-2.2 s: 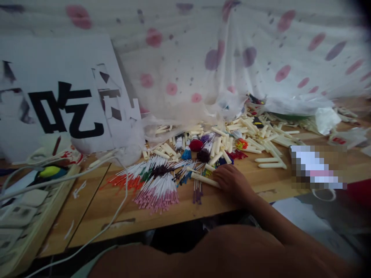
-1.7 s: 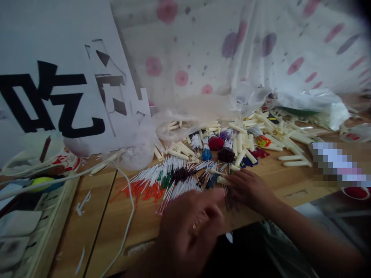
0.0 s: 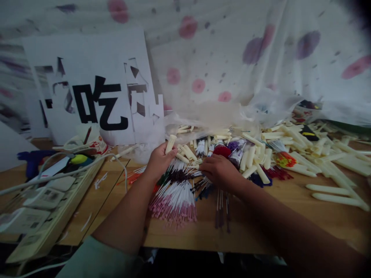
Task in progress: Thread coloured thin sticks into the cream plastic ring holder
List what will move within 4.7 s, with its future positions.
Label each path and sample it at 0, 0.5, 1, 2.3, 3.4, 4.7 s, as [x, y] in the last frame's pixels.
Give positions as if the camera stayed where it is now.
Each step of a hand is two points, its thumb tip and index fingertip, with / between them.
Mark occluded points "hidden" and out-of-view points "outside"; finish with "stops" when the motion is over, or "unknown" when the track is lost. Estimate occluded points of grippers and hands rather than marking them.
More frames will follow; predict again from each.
cream plastic ring holder: [170, 145] [174, 145] [187, 158] [194, 175] [193, 165] [174, 148]
dark-tipped thin stick: hidden [191, 174] [197, 159] [209, 166] [200, 163] hidden
left hand: [177, 149]/[176, 150] [177, 151]/[175, 152] [200, 164]/[197, 166] [201, 172]/[202, 172] [196, 167]/[198, 161] [178, 148]/[177, 147]
right hand: [202, 172]/[202, 174] [193, 174]/[195, 176] [199, 162]/[200, 161] [224, 175]/[218, 169] [211, 165]/[208, 165] [204, 156]/[199, 154]

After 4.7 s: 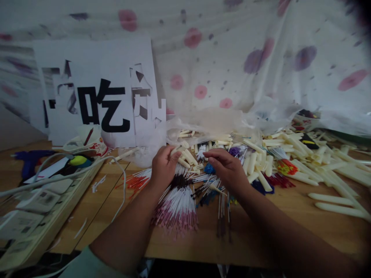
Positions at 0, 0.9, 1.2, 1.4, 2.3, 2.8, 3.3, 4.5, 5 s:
cream plastic ring holder: [174, 152] [158, 141] [161, 143] [171, 147] [184, 163] [201, 175] [203, 182] [200, 170] [151, 136]
green-tipped thin stick: hidden hidden hidden [187, 183] [201, 171] [228, 171] [226, 187] [205, 169] hidden
left hand: [180, 152]/[179, 151] [165, 146]/[164, 149] [168, 148]/[167, 150] [179, 153]/[179, 153] [199, 166]/[196, 166] [209, 180]/[205, 174] [209, 183]/[209, 179] [204, 174]/[201, 168] [149, 140]/[160, 146]
right hand: [207, 162]/[202, 160] [171, 174]/[168, 176] [175, 182]/[175, 183] [192, 199]/[190, 200] [203, 179]/[207, 173] [263, 173]/[269, 174] [239, 204]/[240, 200] [216, 169]/[213, 171] [186, 170]/[182, 171]

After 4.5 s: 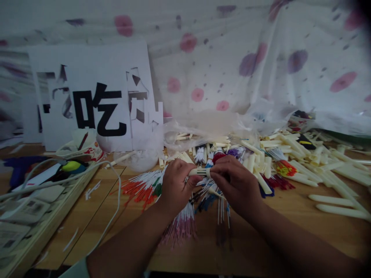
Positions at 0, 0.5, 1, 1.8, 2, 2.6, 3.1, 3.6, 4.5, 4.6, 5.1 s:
cream plastic ring holder: [198, 173] [146, 140] [120, 137] [169, 159] [174, 162] [187, 170] [193, 182] [193, 182] [193, 170] stops
orange-tipped thin stick: hidden hidden hidden [191, 169] [194, 169] [197, 167] [218, 191] [200, 180] [195, 170] stops
left hand: [201, 177]/[198, 171] [144, 144]/[156, 149] [111, 139]/[132, 143] [189, 161]/[188, 162] [193, 165]/[191, 168] [200, 171]/[198, 172] [205, 177]/[203, 180] [202, 178]/[199, 179] [193, 176]/[191, 167] [192, 175]/[190, 167] [195, 173]/[190, 162]
right hand: [213, 172]/[211, 174] [183, 174]/[179, 175] [150, 177]/[150, 178] [196, 182]/[199, 183] [200, 170]/[198, 168] [203, 165]/[203, 166] [244, 218]/[241, 205] [212, 187]/[204, 181] [206, 172]/[201, 171] [206, 172]/[198, 171] [205, 169]/[201, 170]

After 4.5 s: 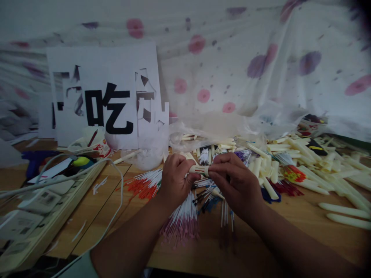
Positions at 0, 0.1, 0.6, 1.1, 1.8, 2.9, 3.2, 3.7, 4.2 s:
cream plastic ring holder: [198, 170] [197, 169] [198, 168] [194, 167] [190, 170] [192, 175] [196, 172] [196, 168] [193, 165]
thin stick with coloured tip: hidden hidden hidden hidden hidden [193, 174] [200, 172] [202, 167] hidden
left hand: [199, 176]/[196, 167] [198, 175]/[195, 167] [200, 173]/[195, 163] [199, 169]/[197, 172] [204, 175]/[197, 180] [200, 174]/[193, 177] [200, 179]/[198, 171] [200, 173]/[193, 170] [197, 170]/[191, 168]
right hand: [212, 173]/[207, 172] [212, 173]/[204, 171] [211, 169]/[206, 171] [237, 170]/[230, 168] [326, 220]/[315, 212] [202, 176]/[197, 176] [207, 173]/[205, 175] [209, 168]/[205, 170] [206, 172]/[200, 167]

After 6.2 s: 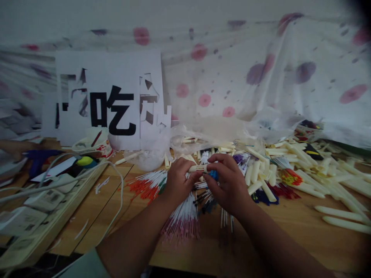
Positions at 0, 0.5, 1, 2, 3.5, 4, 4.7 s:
cream plastic ring holder: [198, 169] [198, 174] [197, 173] [178, 172] [187, 170] [185, 169] [195, 176]
left hand: [202, 171]/[197, 170] [204, 174]/[202, 178] [203, 172]/[202, 177] [197, 175]/[187, 178] [207, 180]/[206, 179] [205, 177]/[200, 181] [207, 178]/[204, 177]
right hand: [207, 175]/[206, 170] [208, 180]/[207, 177] [208, 178]/[205, 172] [199, 226]/[198, 230] [207, 174]/[209, 174] [209, 169]/[206, 159] [213, 173]/[213, 174]

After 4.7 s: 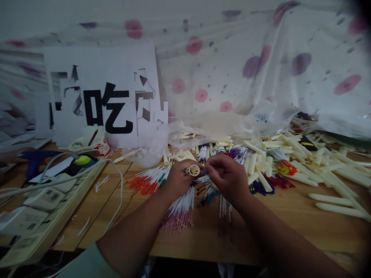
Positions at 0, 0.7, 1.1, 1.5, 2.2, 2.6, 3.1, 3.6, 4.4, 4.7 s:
cream plastic ring holder: [193, 171] [195, 176] [197, 170] [198, 167] [190, 164] [195, 176] [195, 178] [195, 177] [197, 180] [196, 180]
pink-tipped thin stick: [203, 170] [208, 177] [201, 170] [201, 167] hidden hidden hidden hidden hidden hidden
purple-tipped thin stick: hidden hidden hidden hidden hidden [234, 222] [234, 222] [234, 222] [248, 246] [221, 184]
left hand: [205, 171]/[202, 171] [203, 173]/[203, 177] [202, 181]/[203, 168] [199, 172]/[200, 166] [197, 165]/[193, 165] [211, 184]/[205, 185] [211, 184]/[205, 185] [210, 182]/[203, 184] [213, 185]/[206, 187] [218, 191]/[216, 189]
right hand: [211, 166]/[210, 167] [222, 186]/[220, 184] [214, 174]/[211, 171] [211, 169]/[209, 169] [227, 163]/[222, 162] [241, 227]/[232, 224] [240, 242]/[229, 216] [231, 229]/[224, 209] [261, 268]/[246, 254] [223, 184]/[221, 186]

